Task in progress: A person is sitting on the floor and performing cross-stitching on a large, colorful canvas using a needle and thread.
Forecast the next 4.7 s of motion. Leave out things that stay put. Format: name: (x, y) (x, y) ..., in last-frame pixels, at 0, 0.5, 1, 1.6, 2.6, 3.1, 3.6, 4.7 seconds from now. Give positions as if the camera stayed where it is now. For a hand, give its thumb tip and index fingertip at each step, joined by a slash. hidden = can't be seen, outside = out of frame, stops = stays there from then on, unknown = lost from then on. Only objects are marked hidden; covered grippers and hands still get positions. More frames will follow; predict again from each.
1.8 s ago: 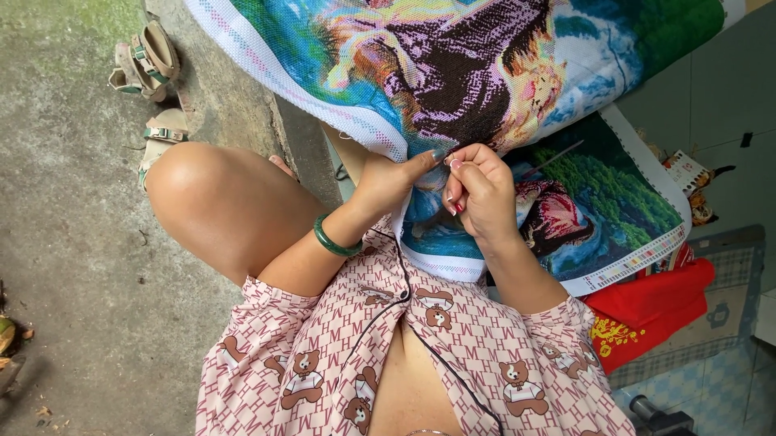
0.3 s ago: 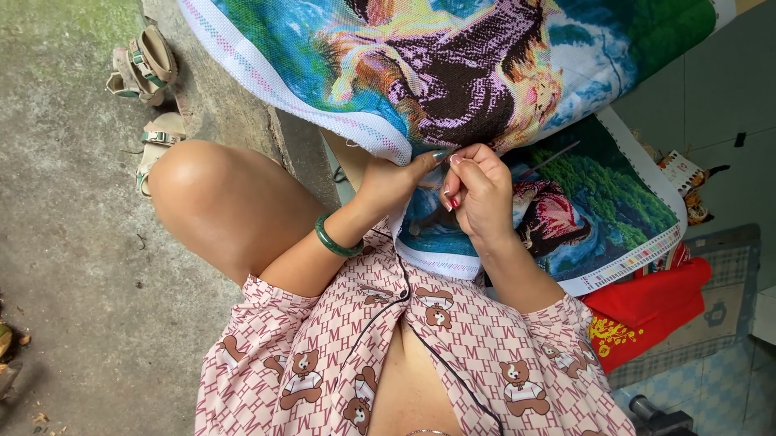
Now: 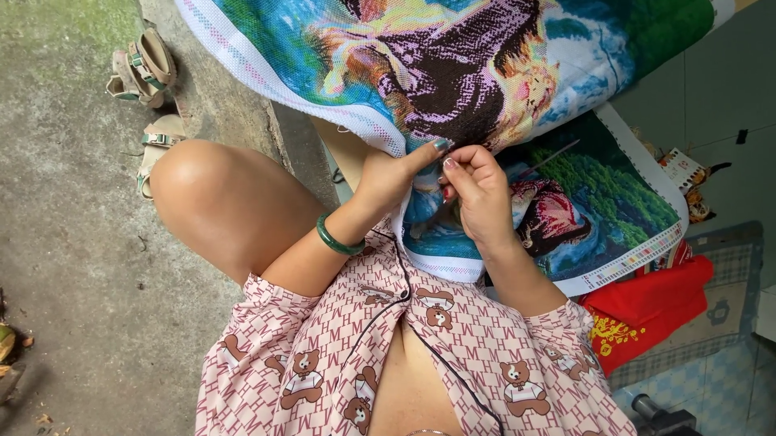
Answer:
left hand: (457, 150)/(425, 145) (451, 159)/(424, 152) (455, 160)/(425, 151) (452, 165)/(431, 160) (431, 163)/(427, 181) (451, 149)/(429, 138) (438, 138)/(419, 127) (433, 158)/(415, 147)
right hand: (447, 161)/(448, 159) (443, 166)/(445, 164) (440, 166)/(445, 169) (446, 166)/(453, 171) (453, 150)/(457, 145) unknown

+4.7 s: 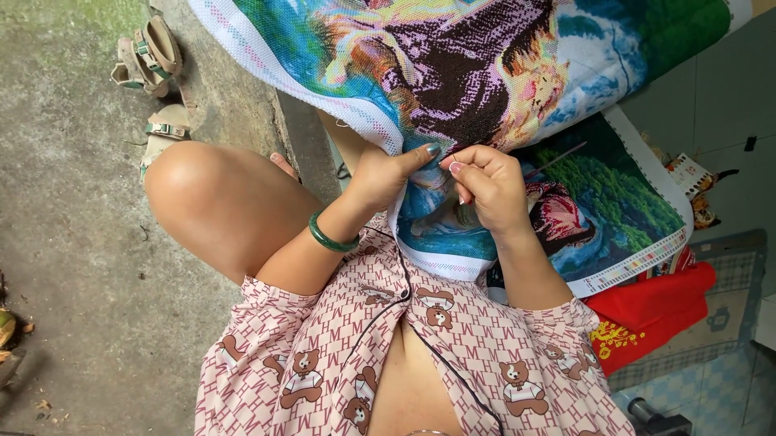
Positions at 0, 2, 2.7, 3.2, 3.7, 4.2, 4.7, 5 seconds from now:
needle with pink-red thread: (443, 161) (452, 140) (452, 163) (452, 177) (450, 153) stops
left hand: (441, 152)/(422, 140) (454, 146)/(423, 150) (443, 136)/(424, 131) (449, 150)/(430, 137) stops
right hand: (452, 167)/(444, 162) (456, 141)/(459, 139) unknown

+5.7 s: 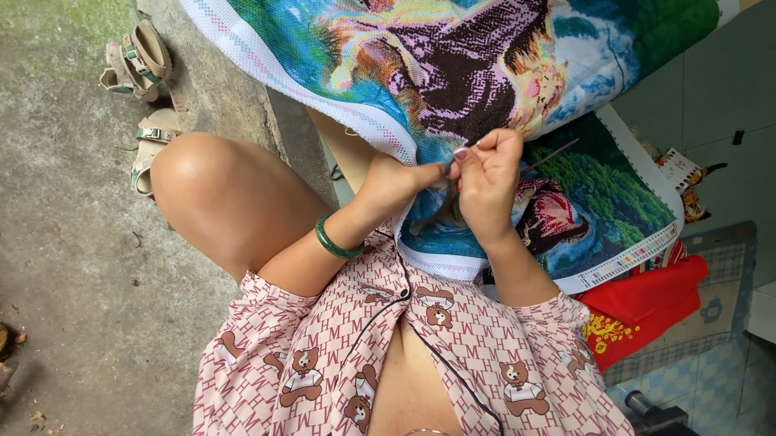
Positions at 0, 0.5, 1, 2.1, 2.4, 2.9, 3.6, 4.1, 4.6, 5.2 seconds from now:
needle with pink-red thread: (458, 151) (701, 229) hidden (443, 158) (443, 159) (444, 156) (445, 162) (442, 165) (449, 146) (450, 150)
left hand: (457, 171)/(430, 152) (433, 160)/(426, 167) (450, 158)/(425, 128) (440, 161)/(420, 144) (443, 157)/(420, 143) (444, 160)/(414, 150) (459, 153)/(428, 143) (452, 161)/(428, 151) (454, 153)/(424, 156) (440, 141)/(415, 133)
right hand: (463, 145)/(477, 144) (710, 225)/(754, 206) (696, 182)/(720, 169) (455, 164)/(447, 160) (454, 162)/(446, 160) (453, 158)/(448, 158) (442, 165)/(445, 166) (439, 166)/(444, 171) (451, 143)/(455, 141) (700, 148)/(705, 138)

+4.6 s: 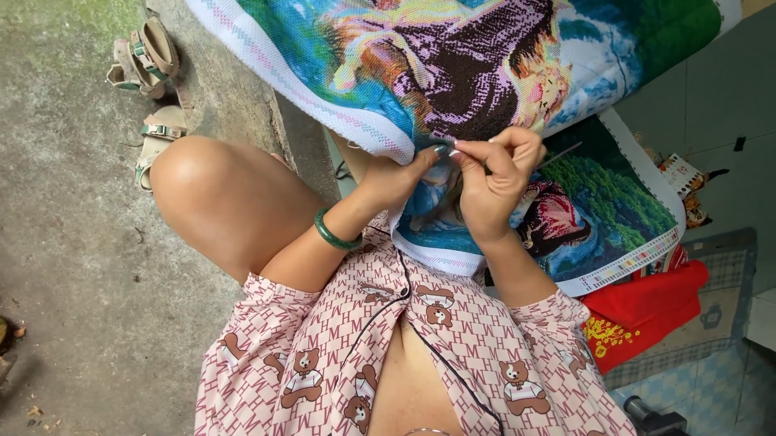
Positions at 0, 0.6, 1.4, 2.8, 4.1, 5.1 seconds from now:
large colorful cross-stitch canvas: (464, 86) (452, 76) (462, 81) stops
needle with pink-red thread: (451, 144) (453, 148) (455, 153) (441, 160) (445, 166) (472, 152)
left hand: (456, 151)/(426, 154) (442, 139)/(417, 131) (435, 149)/(415, 134) (440, 157)/(416, 147) (441, 161)/(426, 150) (440, 156)/(417, 141)
right hand: (453, 141)/(458, 139) (704, 146)/(709, 135) (471, 152)/(465, 150) (449, 164)/(445, 161) (446, 164)/(449, 171) unknown

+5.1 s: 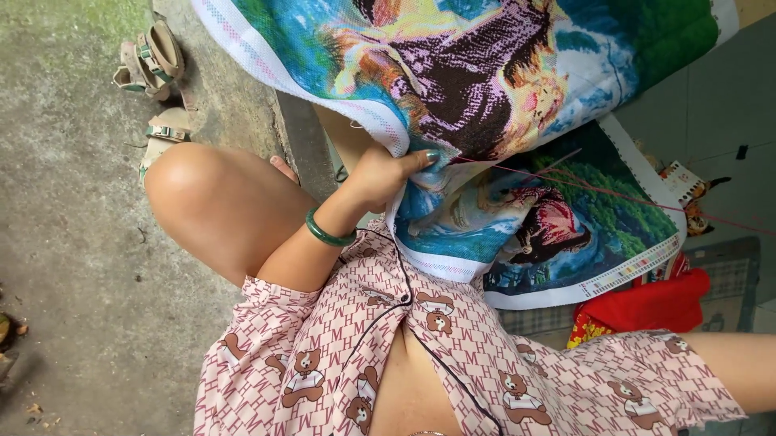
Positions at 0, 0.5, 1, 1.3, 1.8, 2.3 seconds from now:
needle with pink-red thread: (471, 155) (485, 148) (441, 164) stops

